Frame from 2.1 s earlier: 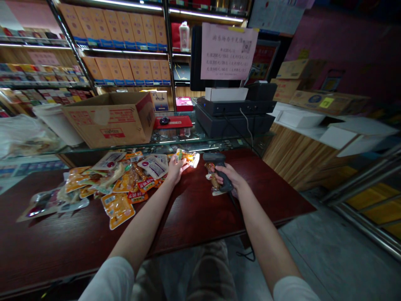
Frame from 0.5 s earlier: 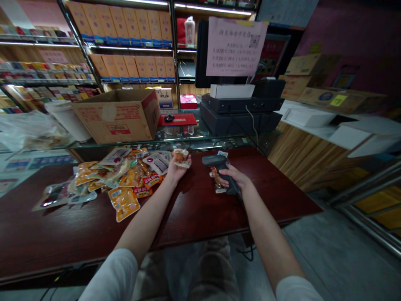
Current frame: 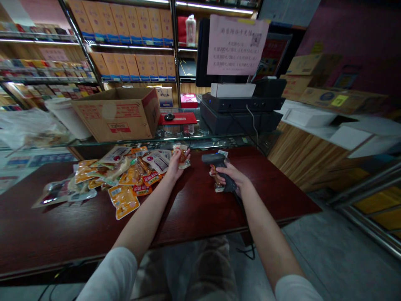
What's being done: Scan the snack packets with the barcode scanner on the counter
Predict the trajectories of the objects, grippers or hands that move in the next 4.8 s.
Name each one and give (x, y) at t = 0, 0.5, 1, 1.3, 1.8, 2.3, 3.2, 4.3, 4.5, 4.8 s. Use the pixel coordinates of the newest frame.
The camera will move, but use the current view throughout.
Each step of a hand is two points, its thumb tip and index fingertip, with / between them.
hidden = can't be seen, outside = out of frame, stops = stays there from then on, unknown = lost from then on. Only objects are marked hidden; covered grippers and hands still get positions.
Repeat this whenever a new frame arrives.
black handheld barcode scanner: (222, 171) (225, 168) (237, 162) (238, 162) (235, 163) (233, 163) (216, 169) (237, 163) (239, 161) (240, 161)
clear packet of reddish-brown meat: (182, 156) (180, 150) (168, 154) (173, 157) stops
clear packet of brown meat: (218, 183) (218, 183) (218, 183) (218, 183) (210, 171) (196, 160) hidden (168, 154) (172, 153) (178, 152)
left hand: (180, 149)/(181, 149) (183, 151)/(181, 151) (191, 157)/(188, 148) (222, 185)/(215, 170) (207, 171)/(204, 173) (202, 165)/(194, 163) unknown
right hand: (216, 170)/(213, 167) (220, 166)/(217, 164) (232, 158)/(231, 158) (232, 159)/(231, 157) (230, 159)/(229, 158) (227, 159)/(227, 158) (211, 168)/(210, 166) (233, 157)/(230, 159) (233, 156)/(232, 158) (236, 156)/(235, 157)

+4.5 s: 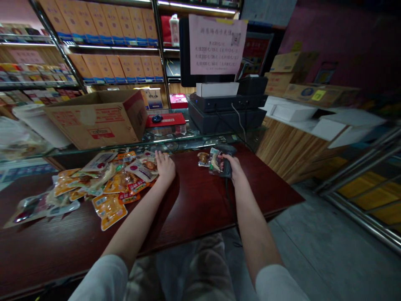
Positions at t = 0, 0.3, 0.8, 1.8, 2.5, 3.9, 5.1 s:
black handheld barcode scanner: (227, 159) (228, 158) (225, 160) (209, 168) (207, 170) (233, 159) (218, 163)
small packet with round golden-brown snack: (204, 158) (204, 158) (191, 159) (164, 161) (173, 159) (164, 157) (160, 157)
clear and green chicken foot packet: (216, 161) (216, 161) (216, 161) (216, 161) (216, 161) (216, 161) (176, 150)
left hand: (177, 161)/(179, 156) (201, 157)/(194, 157) unknown
right hand: (222, 154)/(221, 156) (224, 154)/(223, 155) (219, 156)/(217, 157) (204, 168)/(201, 165) (203, 170)/(200, 167) (229, 154)/(229, 153) (213, 162)/(210, 158)

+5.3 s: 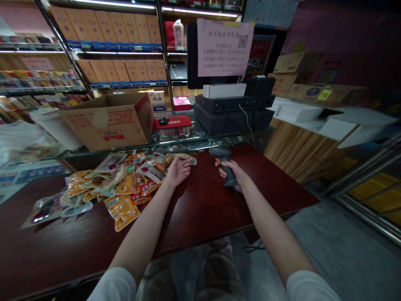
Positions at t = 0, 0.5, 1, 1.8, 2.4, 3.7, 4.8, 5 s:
black handheld barcode scanner: (226, 165) (225, 166) (225, 165) (216, 170) (211, 175) (170, 173) (132, 177) (132, 178)
clear and green chicken foot packet: (184, 158) (188, 149) (186, 146) (177, 157) (176, 159) (165, 203) stops
left hand: (184, 158)/(192, 158) (193, 154)/(181, 146) (193, 150)/(191, 146) (179, 156)/(183, 148) (177, 153)/(183, 150) (167, 170)/(167, 167) (129, 168)/(145, 172) (128, 169)/(145, 173)
right hand: (222, 164)/(218, 161) (219, 166)/(217, 163) (220, 165)/(217, 162) (212, 171)/(208, 169) (205, 179)/(204, 176) (168, 175)/(169, 167) (186, 164)/(188, 162) (189, 162)/(189, 159)

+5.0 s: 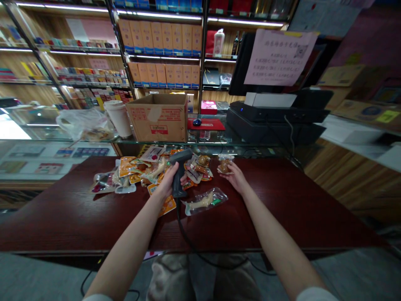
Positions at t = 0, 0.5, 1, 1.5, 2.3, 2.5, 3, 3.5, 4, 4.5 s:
black handheld barcode scanner: (179, 170) (187, 175) (189, 176) (175, 157) (176, 163) (177, 165) (180, 167) (179, 167) (180, 167) (184, 168)
clear packet of brown meat: (224, 165) (218, 166) (217, 166) (256, 169) (260, 172) stops
clear and green chicken foot packet: (206, 201) (206, 201) (206, 201) (206, 201) (212, 193) (221, 177) (227, 168) (232, 182) (232, 179) (229, 164)
left hand: (180, 161)/(189, 168) (187, 167)/(196, 176) (191, 169)/(195, 177) (178, 149)/(182, 156) (176, 153)/(183, 160) (178, 155)/(186, 161) (182, 158)/(189, 164) (182, 158)/(189, 164) (183, 158)/(189, 164) (186, 159)/(193, 165)
right hand: (226, 165)/(224, 162) (219, 169)/(219, 162) (218, 168)/(218, 162) (257, 173)/(256, 167) (219, 179)/(223, 179) (230, 165)/(235, 167) (243, 160)/(246, 157) (225, 189)/(221, 174) (235, 190)/(227, 180) (230, 163)/(228, 156)

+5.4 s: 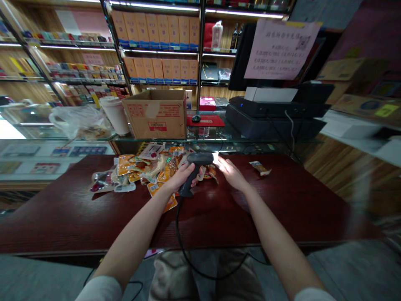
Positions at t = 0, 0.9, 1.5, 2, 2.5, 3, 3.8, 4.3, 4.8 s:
black handheld barcode scanner: (194, 170) (189, 166) (186, 164) (192, 167) (192, 167) (169, 157) (169, 159) (180, 163) (188, 165)
clear packet of reddish-brown meat: (212, 172) (214, 171) (221, 166) (221, 163) (224, 161) (246, 161) (245, 167) stops
clear and green chicken foot packet: (217, 160) (259, 181) stops
white snack packet with dark red label: (200, 169) (200, 169) (200, 169) (200, 169) (200, 169) (200, 169) (185, 167) (217, 153) (216, 154)
right hand: (220, 165)/(215, 157) (209, 180)/(209, 170) (217, 174)/(222, 159) (215, 169)/(220, 159) (220, 168)/(229, 152) (243, 168)/(242, 160) (198, 176)/(205, 167) (217, 160)/(224, 156) (213, 162)/(216, 155)

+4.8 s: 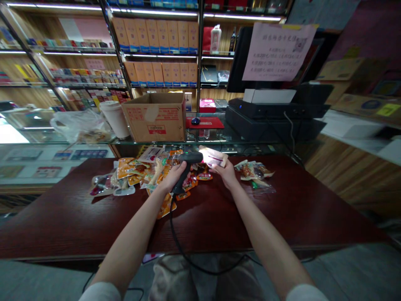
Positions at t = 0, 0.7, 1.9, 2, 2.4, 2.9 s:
black handheld barcode scanner: (187, 168) (163, 160) (168, 161) (170, 162) (178, 164) (189, 171)
small packet with round golden-brown snack: (203, 159) (203, 159) (213, 156) (215, 156) (212, 160) (212, 162)
white snack packet with dark red label: (213, 157) (232, 165) (240, 167) stops
left hand: (187, 160)/(190, 170) (165, 150)/(166, 160) (168, 151)/(172, 162) (170, 151)/(175, 162) (178, 156)/(183, 167) (190, 163)/(193, 176)
right hand: (212, 165)/(216, 158) (224, 170)/(224, 167) (216, 157)/(215, 154) (218, 157)/(217, 154) (219, 153)/(213, 154) (214, 154)/(209, 155)

